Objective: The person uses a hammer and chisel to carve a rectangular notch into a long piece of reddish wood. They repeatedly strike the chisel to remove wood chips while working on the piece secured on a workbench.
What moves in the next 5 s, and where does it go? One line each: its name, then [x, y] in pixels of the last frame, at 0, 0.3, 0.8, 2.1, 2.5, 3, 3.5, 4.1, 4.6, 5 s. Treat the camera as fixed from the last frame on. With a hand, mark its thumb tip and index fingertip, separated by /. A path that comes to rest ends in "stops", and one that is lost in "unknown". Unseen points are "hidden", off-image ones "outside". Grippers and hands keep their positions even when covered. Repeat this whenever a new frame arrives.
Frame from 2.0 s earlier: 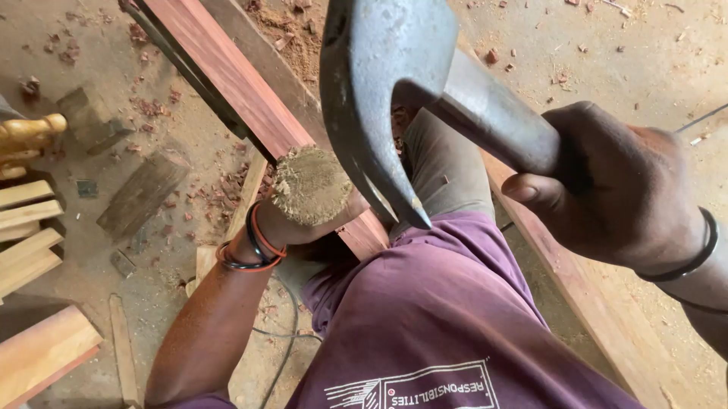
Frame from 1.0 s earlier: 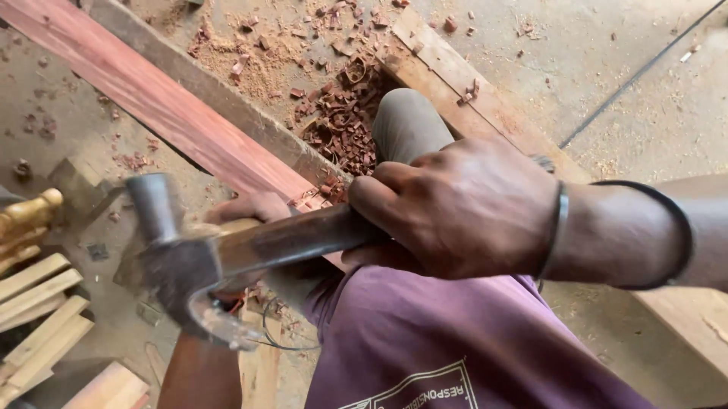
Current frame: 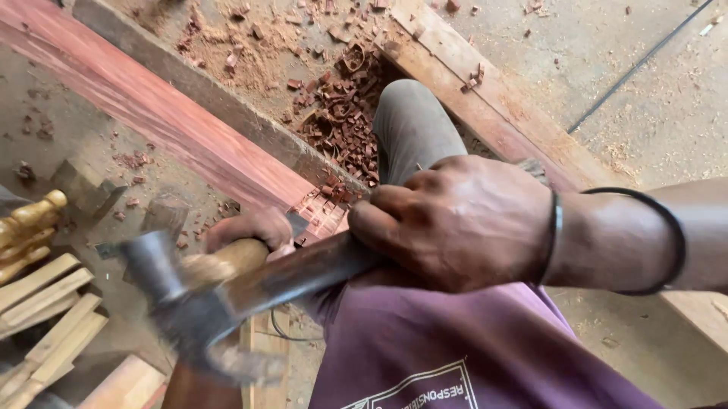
steel claw hammer with wooden handle: [284, 278] [262, 347] [289, 287] [292, 303] [354, 171] [424, 116] [370, 145] [417, 161] [398, 232] [272, 304]
wood-handled chisel: [246, 254] [250, 256] [254, 250] [269, 242] [328, 218] [263, 226] [276, 223] [265, 224] [241, 227] [249, 235]
left hand: [290, 248]/[271, 248] [295, 250]/[281, 250] [296, 245]/[283, 242] [308, 247]/[295, 239] [359, 226]/[356, 218] [319, 222]/[303, 221] [329, 227]/[331, 193] [320, 236]/[309, 204] [306, 246]/[288, 219] [316, 244]/[301, 231]
right hand: [384, 257]/[384, 221] [366, 332]/[353, 245] [385, 266]/[383, 230] [370, 297]/[375, 247] [412, 214]/[437, 190] [464, 179]/[483, 144] [430, 213]/[437, 145] [472, 199]/[471, 136] [437, 253]/[428, 179] [372, 281]/[368, 194]

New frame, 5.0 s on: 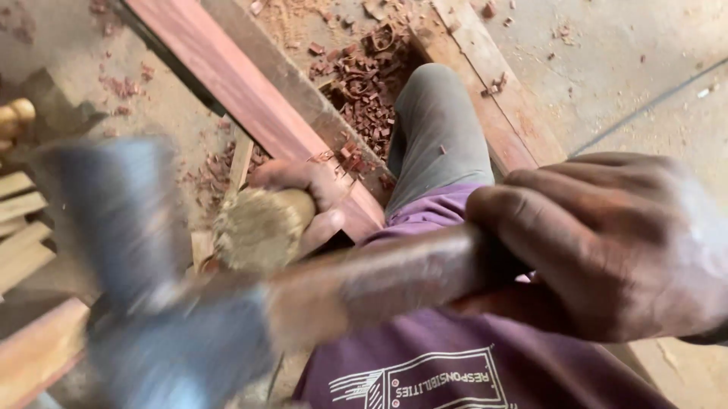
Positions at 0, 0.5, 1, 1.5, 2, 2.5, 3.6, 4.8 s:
steel claw hammer with wooden handle: [341, 292] [446, 306] [401, 307] [381, 253] [372, 244] [366, 251] [365, 247] [394, 324]
wood-handled chisel: [287, 211] [307, 216] [301, 224] [298, 225] [298, 222] [305, 224] [314, 222] [302, 221]
left hand: [356, 235]/[344, 218] [353, 224]/[334, 225] [348, 227]/[326, 230] [341, 231]/[321, 230] [331, 231]/[321, 226] [347, 232]/[328, 227] [357, 229]/[341, 222] [342, 228]/[327, 228]
right hand: [454, 286]/[476, 196] [527, 314]/[513, 213] [474, 313]/[476, 234] [465, 254]/[468, 225] [439, 261]/[463, 226] [430, 273]/[448, 229] [434, 276]/[458, 227] [456, 332]/[450, 249]

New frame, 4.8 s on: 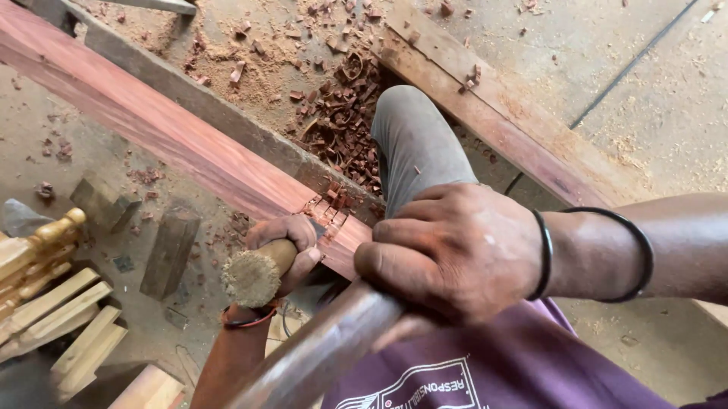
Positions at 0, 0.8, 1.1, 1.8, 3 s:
steel claw hammer with wooden handle: [313, 352] [308, 273] [306, 313] [316, 265] [376, 206]
left hand: [319, 251]/[304, 254] [311, 241]/[304, 240] [325, 253]/[308, 247] [304, 253]/[304, 245] [316, 240]/[320, 234]
right hand: [380, 349]/[370, 265] [378, 288]/[397, 239] [380, 326]/[367, 260] [377, 282]/[394, 237] [415, 234]/[432, 211]

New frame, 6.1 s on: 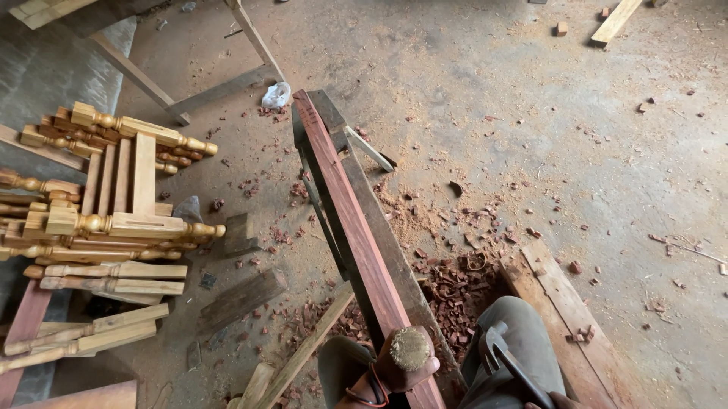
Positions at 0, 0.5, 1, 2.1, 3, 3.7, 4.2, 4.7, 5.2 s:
steel claw hammer with wooden handle: hidden [517, 363] [525, 376] [440, 408] [421, 407] [416, 388] [415, 396] outside outside
wood-handled chisel: [407, 356] [472, 314] [467, 288] [369, 354] [393, 366] [364, 365] [367, 360] [364, 360] [367, 366]
left hand: [436, 361]/[428, 359] [483, 339]/[475, 319] [489, 316]/[485, 301] [396, 371]/[391, 362] [424, 381]/[418, 387] [379, 375]/[382, 373] [382, 378]/[384, 380] [388, 380]/[380, 369] [387, 386]/[385, 371]

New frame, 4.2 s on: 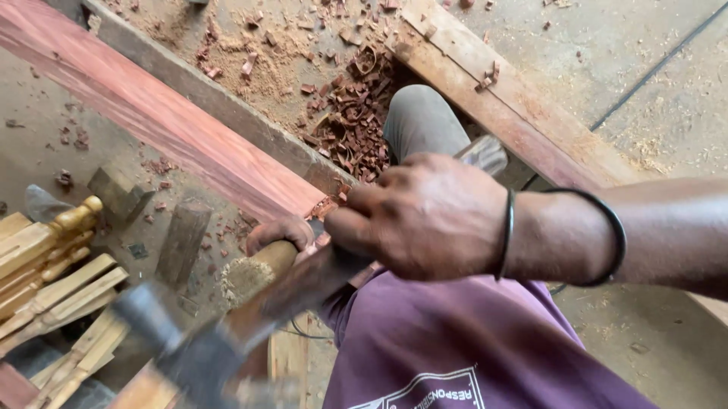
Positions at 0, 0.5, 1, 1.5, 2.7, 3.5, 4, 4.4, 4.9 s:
steel claw hammer with wooden handle: [290, 293] [298, 345] [287, 338] [292, 334] [488, 187] [458, 198] [456, 194] [464, 187] [479, 174]
wood-handled chisel: [275, 256] [275, 256] [276, 262] [284, 255] [293, 169] [306, 189] [277, 189] [313, 144] [318, 221]
left hand: [299, 261]/[305, 258] [310, 255]/[299, 250] [308, 264]/[299, 253] [316, 255]/[308, 251] [331, 143]/[313, 143] [335, 209]/[335, 194] [312, 215]/[307, 193] [344, 162]/[327, 135] [355, 239]/[357, 210]
right hand: [354, 249]/[356, 222] [361, 278]/[347, 255] [352, 278]/[349, 259] [353, 274]/[355, 257] [481, 217]/[505, 218] [467, 224]/[473, 210] [464, 220]/[474, 212] [475, 213]/[487, 206] [491, 199]/[503, 196]

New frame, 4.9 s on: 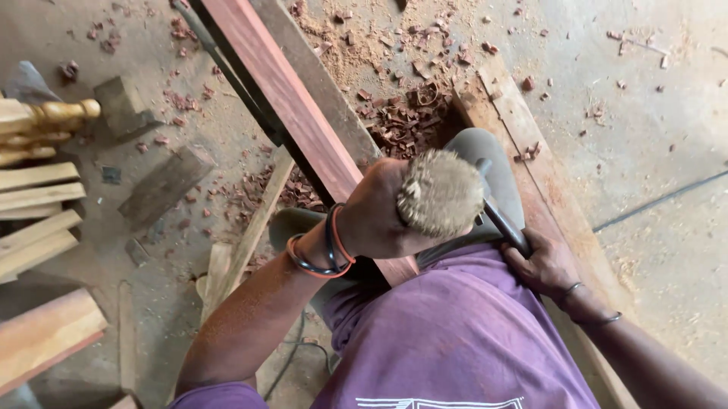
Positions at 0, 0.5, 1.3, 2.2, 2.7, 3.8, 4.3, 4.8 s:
steel claw hammer with wooden handle: [500, 223] [531, 177] [437, 263] [481, 280] [447, 261] [423, 265] [401, 262] [410, 272]
wood-handled chisel: [421, 202] [378, 214] [344, 220] [352, 234] [344, 233] [338, 234] stops
left hand: [454, 229]/[467, 203] [405, 234]/[418, 222] [390, 224]/[378, 223] [391, 232]/[377, 231] [386, 233]/[370, 238] [374, 237]/[363, 237] stops
right hand: [506, 248]/[515, 249] [536, 215]/[562, 216] [523, 261]/[540, 235] [541, 299]/[552, 256] [505, 267]/[517, 247] [470, 278]/[490, 248] [469, 267]/[483, 239] [465, 280]/[489, 250]

